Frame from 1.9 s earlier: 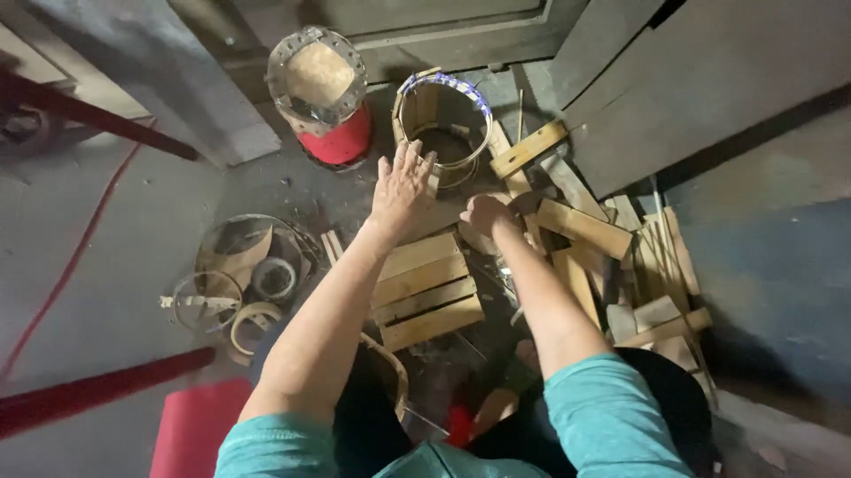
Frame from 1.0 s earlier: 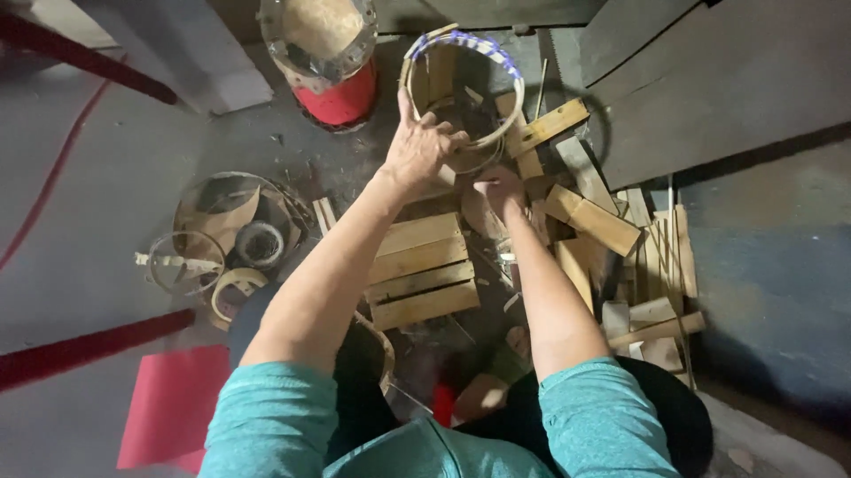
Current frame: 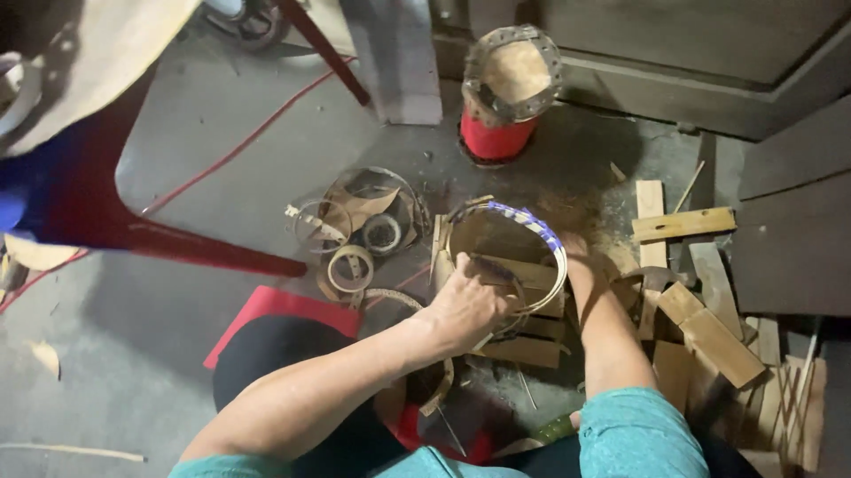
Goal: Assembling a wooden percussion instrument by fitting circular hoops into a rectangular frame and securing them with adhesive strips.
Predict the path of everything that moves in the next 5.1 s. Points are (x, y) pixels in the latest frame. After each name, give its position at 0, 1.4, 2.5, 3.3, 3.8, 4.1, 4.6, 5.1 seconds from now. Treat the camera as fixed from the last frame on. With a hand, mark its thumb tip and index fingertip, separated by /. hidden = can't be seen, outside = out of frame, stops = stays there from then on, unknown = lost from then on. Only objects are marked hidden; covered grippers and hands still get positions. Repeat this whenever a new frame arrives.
wide grey wooden slat: hidden outside (517, 351) (515, 338) (518, 342) (519, 345) (620, 362) (593, 367)
yellow wooden slat: (670, 376) (670, 376) (670, 376) (670, 376) (670, 376) (670, 376) (670, 376) (679, 397)
left hand: (481, 306)/(478, 320) (493, 331)/(499, 316) (490, 332)/(488, 319) (498, 350)/(494, 327) (503, 344)/(503, 331) (504, 346)/(500, 333) (488, 340)/(494, 337) (492, 338)/(518, 328)
right hand: (526, 253)/(529, 251) (726, 436)/(714, 465) (509, 342)/(509, 330) (502, 332)/(505, 326) (505, 331)/(505, 339) (508, 333)/(505, 329) (595, 359)/(614, 367) (665, 387)/(704, 404)

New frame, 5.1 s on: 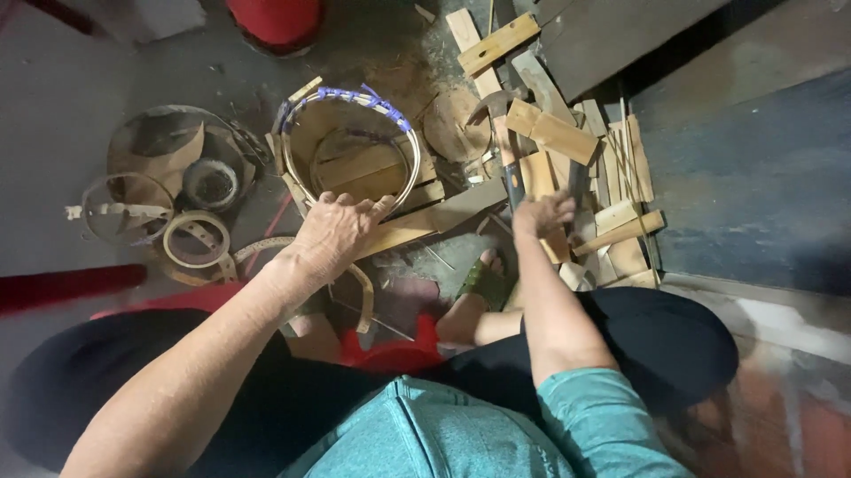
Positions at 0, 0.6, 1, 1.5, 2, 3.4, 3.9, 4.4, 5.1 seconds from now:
yellow wooden slat: (543, 199) (558, 146) (410, 206) (393, 208) (501, 142) (526, 182) stops
narrow grey wooden slat: hidden hidden hidden hidden hidden hidden hidden (589, 223) (638, 224)
left hand: (364, 222)/(385, 199) (361, 215)/(379, 202) (382, 231)/(370, 208) (383, 228)/(372, 210) (362, 219)/(363, 213) (378, 225)/(380, 209) (374, 223)/(387, 201) (379, 230)/(387, 195) (379, 230)/(383, 196)
right hand: (530, 197)/(560, 194) (539, 161)/(546, 159) (413, 226)/(404, 215) (383, 217)/(383, 205) (490, 154)/(493, 143) (584, 218)/(604, 225) (681, 164)/(660, 169) (584, 222)/(585, 214) (662, 217)/(666, 213)

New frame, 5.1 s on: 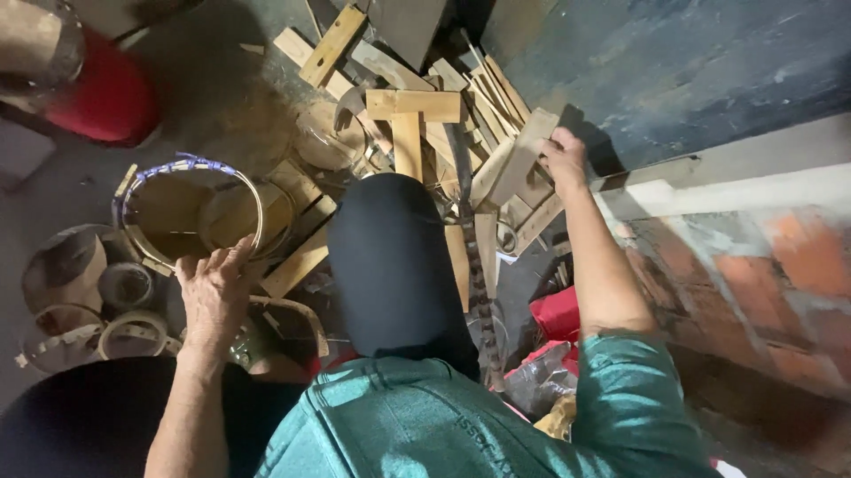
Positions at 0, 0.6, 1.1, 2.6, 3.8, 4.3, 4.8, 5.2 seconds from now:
wooden hoop frame with slats and purple ties: (193, 216) (226, 228) (218, 209) (198, 206) (209, 215) (212, 211) (167, 200) (120, 199)
narrow grey wooden slat: (523, 157) (524, 98) (253, 198) (245, 248) (265, 253) (286, 246) (258, 255) (373, 159)
left hand: (262, 270)/(251, 240) (293, 279)/(273, 249) (257, 253)/(263, 244) (258, 277)/(241, 250) (260, 261)/(260, 251) (256, 255)/(260, 246) (208, 237)/(209, 230) (152, 227)/(130, 209)
right hand: (539, 142)/(542, 136) (553, 82)/(567, 80) (297, 176)/(280, 153) (282, 237)/(272, 231) (283, 242)/(277, 241) (290, 240)/(290, 231) (296, 217)/(289, 214) (433, 148)/(441, 146)

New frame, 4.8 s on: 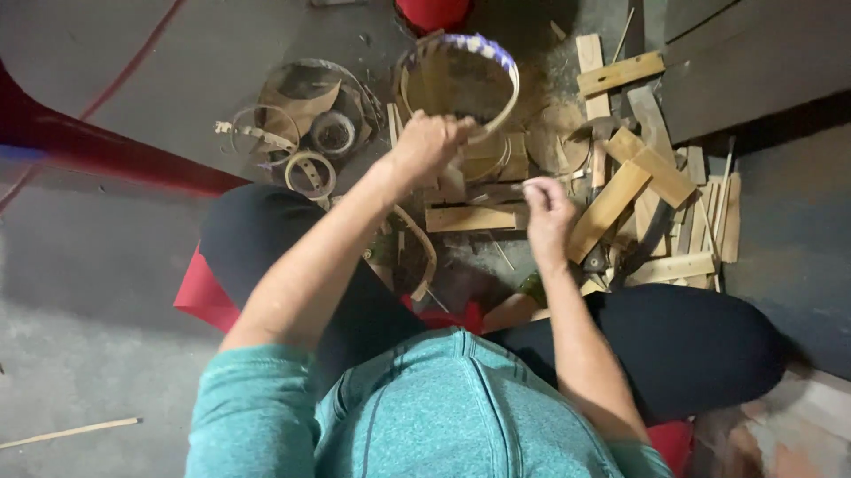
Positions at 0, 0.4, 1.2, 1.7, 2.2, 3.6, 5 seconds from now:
wooden hoop frame with slats and purple ties: (459, 100) (457, 76) (457, 77) (442, 117) (449, 107) (486, 145) (481, 145)
wide grey wooden slat: (552, 211) (552, 211) (552, 211) (556, 208) (598, 177) (597, 166) (484, 215)
narrow grey wooden slat: (499, 193) (614, 186) (592, 191) (596, 167) stops
left hand: (457, 148)/(462, 143) (451, 112)/(457, 89) (459, 138)/(463, 105) (448, 163)/(452, 143) (445, 151)/(456, 151) (460, 209)/(486, 204) (474, 219)/(468, 205)
right hand: (529, 184)/(527, 179) (668, 214)/(673, 218) (548, 225)/(568, 231) (548, 210)/(543, 219) (570, 185)/(569, 194) (560, 186)/(568, 182) (475, 217)/(476, 212)

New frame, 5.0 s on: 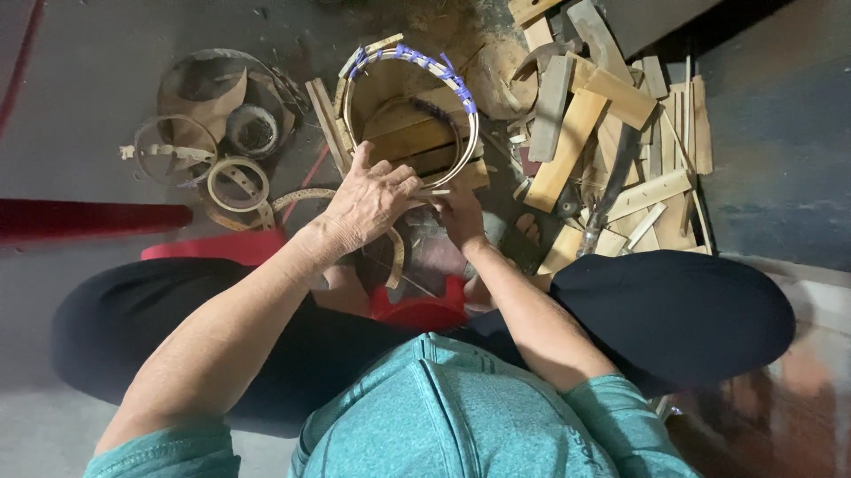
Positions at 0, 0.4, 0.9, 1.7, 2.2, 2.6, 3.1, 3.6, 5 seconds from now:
wide grey wooden slat: (432, 197) (433, 195) (437, 199) (451, 200) (439, 193) (434, 191) (433, 193) (431, 192) (518, 123)
left hand: (422, 204)/(413, 189) (426, 202)/(411, 190) (357, 211)/(337, 154) (364, 209)/(330, 147) (393, 181)/(405, 178) (416, 212)/(416, 183) (423, 194)/(412, 193) (424, 193)/(411, 191) (353, 168)/(331, 111)
right hand: (429, 196)/(430, 190) (429, 194)/(429, 189) (435, 203)/(437, 184) (436, 204)/(434, 192) (423, 195)/(426, 187) (426, 196)/(427, 184) (426, 196)/(423, 185) (422, 195)/(423, 188) (502, 141)/(506, 151)

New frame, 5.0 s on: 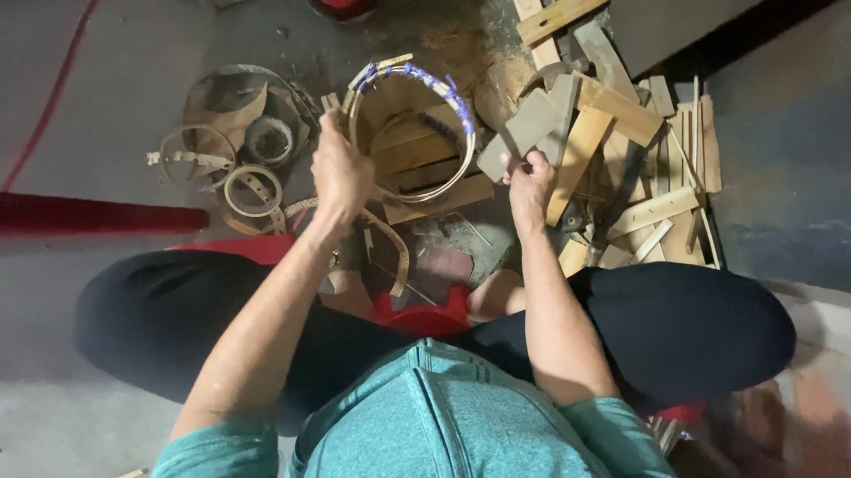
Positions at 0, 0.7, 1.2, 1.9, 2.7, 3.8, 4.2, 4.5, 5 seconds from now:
wide grey wooden slat: (521, 135) (554, 125) (517, 141) (440, 194) (444, 183) (450, 180) (450, 179) (450, 177) (443, 180)
left hand: (359, 174)/(340, 120) (389, 77)/(456, 73) (406, 82)/(438, 37) (442, 212)/(440, 157) (452, 180)/(435, 182) (456, 178)/(451, 151) (457, 177)/(451, 151) (467, 176)/(449, 158) (459, 180)/(449, 153)
right hand: (506, 153)/(510, 163) (528, 151)/(536, 171) (501, 168)/(524, 184) (440, 190)/(435, 178) (453, 190)/(457, 180) (435, 198)/(469, 144) (428, 192)/(464, 144) (435, 195)/(467, 145) (428, 199)/(457, 160)

